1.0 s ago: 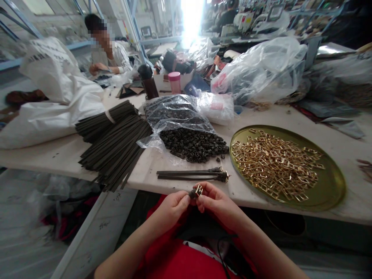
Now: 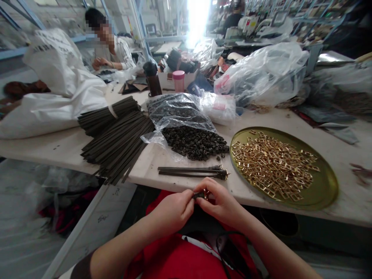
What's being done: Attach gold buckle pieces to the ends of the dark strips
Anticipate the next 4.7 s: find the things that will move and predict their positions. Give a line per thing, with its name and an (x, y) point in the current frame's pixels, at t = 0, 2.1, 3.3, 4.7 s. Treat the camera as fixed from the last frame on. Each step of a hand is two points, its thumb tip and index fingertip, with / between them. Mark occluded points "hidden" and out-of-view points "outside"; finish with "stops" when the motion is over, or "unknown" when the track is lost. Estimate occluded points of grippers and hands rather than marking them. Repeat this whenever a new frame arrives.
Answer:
dark strip: hidden hidden (184, 214) (198, 173)
left hand: (194, 200)/(193, 208) (133, 136)/(132, 136) (195, 198)/(191, 201) (154, 187)/(151, 182)

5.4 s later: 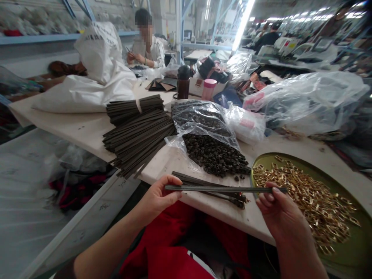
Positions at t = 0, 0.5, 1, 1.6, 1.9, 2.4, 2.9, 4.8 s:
dark strip: (224, 189) (216, 191) (189, 183) (189, 203) (188, 206) (202, 187) (208, 199) (217, 200)
left hand: (181, 193)/(178, 186) (185, 196)/(177, 186) (167, 168)/(163, 166) (202, 189)/(200, 199) (202, 194)/(202, 203) (204, 191)/(204, 191) (207, 201)/(206, 203) (207, 206)/(204, 189)
right hand: (268, 188)/(265, 183) (279, 197)/(278, 188) (244, 217)/(243, 219) (219, 181)/(207, 185) (212, 175)/(214, 188) (214, 184)/(216, 194) (214, 201)/(213, 207) (217, 205)/(210, 200)

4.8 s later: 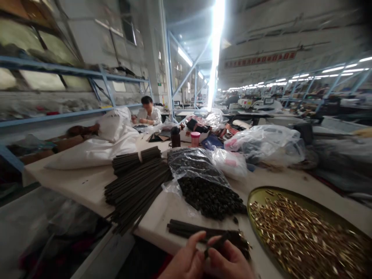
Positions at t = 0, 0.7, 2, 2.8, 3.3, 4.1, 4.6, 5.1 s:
dark strip: (214, 244) (208, 231) (206, 234) (209, 214) (213, 223) (204, 224) (208, 225) (207, 231)
gold buckle: hidden hidden hidden hidden (240, 223) (212, 233) (215, 234) (217, 242)
left hand: (205, 252)/(203, 234) (210, 233)/(211, 248) (218, 241)/(215, 245) (212, 221)/(210, 232) (214, 230)/(216, 241) (210, 231)/(210, 241) (214, 232)/(212, 242) (215, 236)/(213, 248)
right hand: (210, 247)/(207, 245) (235, 216)/(236, 216) (222, 239)/(220, 244) (259, 213)/(257, 212) (239, 220)/(240, 223) (212, 233)/(211, 237) (216, 234)/(216, 237) (217, 243)/(217, 242)

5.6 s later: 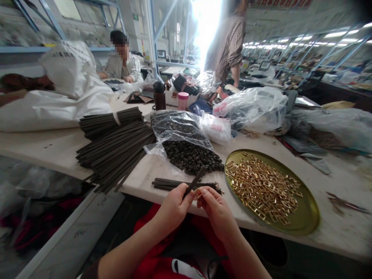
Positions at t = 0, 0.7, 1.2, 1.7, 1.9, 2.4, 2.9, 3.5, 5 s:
dark strip: (190, 188) (193, 184) (191, 183) (190, 184) (191, 186) (193, 189) (188, 172) (191, 191) (195, 193)
left hand: (194, 191)/(191, 200) (197, 190)/(193, 201) (198, 190)/(196, 198) (194, 192)/(192, 197) (193, 193)/(187, 198) (194, 197)/(192, 201) (187, 179)/(188, 186) (187, 194)/(187, 204) (191, 195)/(189, 198)
right hand: (202, 189)/(197, 193) (199, 196)/(197, 191) (204, 197)/(200, 195) (195, 197)/(194, 191) (194, 200)/(190, 193) (194, 203)/(188, 190) (206, 191)/(204, 184) (202, 188)/(197, 182) (194, 198)/(194, 191)

